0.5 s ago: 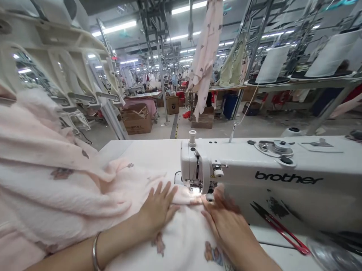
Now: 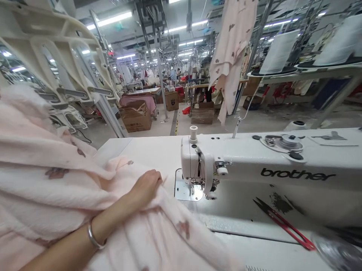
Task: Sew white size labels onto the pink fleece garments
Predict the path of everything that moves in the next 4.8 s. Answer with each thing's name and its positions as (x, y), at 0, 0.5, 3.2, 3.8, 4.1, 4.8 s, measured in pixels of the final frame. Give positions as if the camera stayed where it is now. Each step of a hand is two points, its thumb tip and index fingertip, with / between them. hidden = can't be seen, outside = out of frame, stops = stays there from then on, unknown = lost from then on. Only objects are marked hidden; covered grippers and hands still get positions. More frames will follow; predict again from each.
pink fleece garment with bear print: (113, 199) (113, 200) (93, 207) (93, 207) (104, 205) (119, 197)
white size label: hidden hidden (184, 256) (183, 242) (180, 201) (194, 207)
left hand: (159, 177)/(159, 183) (179, 223)/(188, 211) (175, 264)/(179, 255) (182, 239)/(178, 236) (179, 198)/(177, 202) (193, 202)/(190, 205)

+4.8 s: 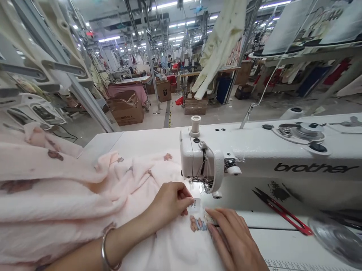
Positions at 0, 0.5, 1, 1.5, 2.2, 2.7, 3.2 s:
white size label: (195, 205) (194, 204) (194, 204) (194, 205) (195, 205) (195, 204) (188, 189)
left hand: (194, 200)/(190, 203) (192, 200)/(189, 203) (191, 199)/(190, 201) (186, 233)/(198, 212) (185, 232)/(199, 212) (184, 232)/(198, 211) (179, 215)/(190, 198)
right hand: (214, 227)/(209, 212) (214, 227)/(201, 210) (213, 226)/(199, 210) (214, 228)/(201, 210) (215, 229)/(201, 212) (214, 226)/(202, 210) (212, 196)/(198, 186)

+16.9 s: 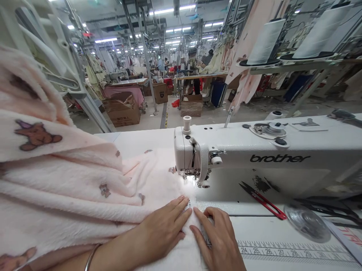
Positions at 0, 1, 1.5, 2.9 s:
white size label: (189, 205) (183, 191) (180, 186) (181, 186)
left hand: (185, 233)/(193, 210) (177, 218)/(184, 197) (176, 212)/(185, 191) (175, 207)/(184, 189)
right hand: (196, 226)/(196, 209) (204, 192)/(191, 183) (207, 208)/(188, 189) (209, 209)/(188, 189)

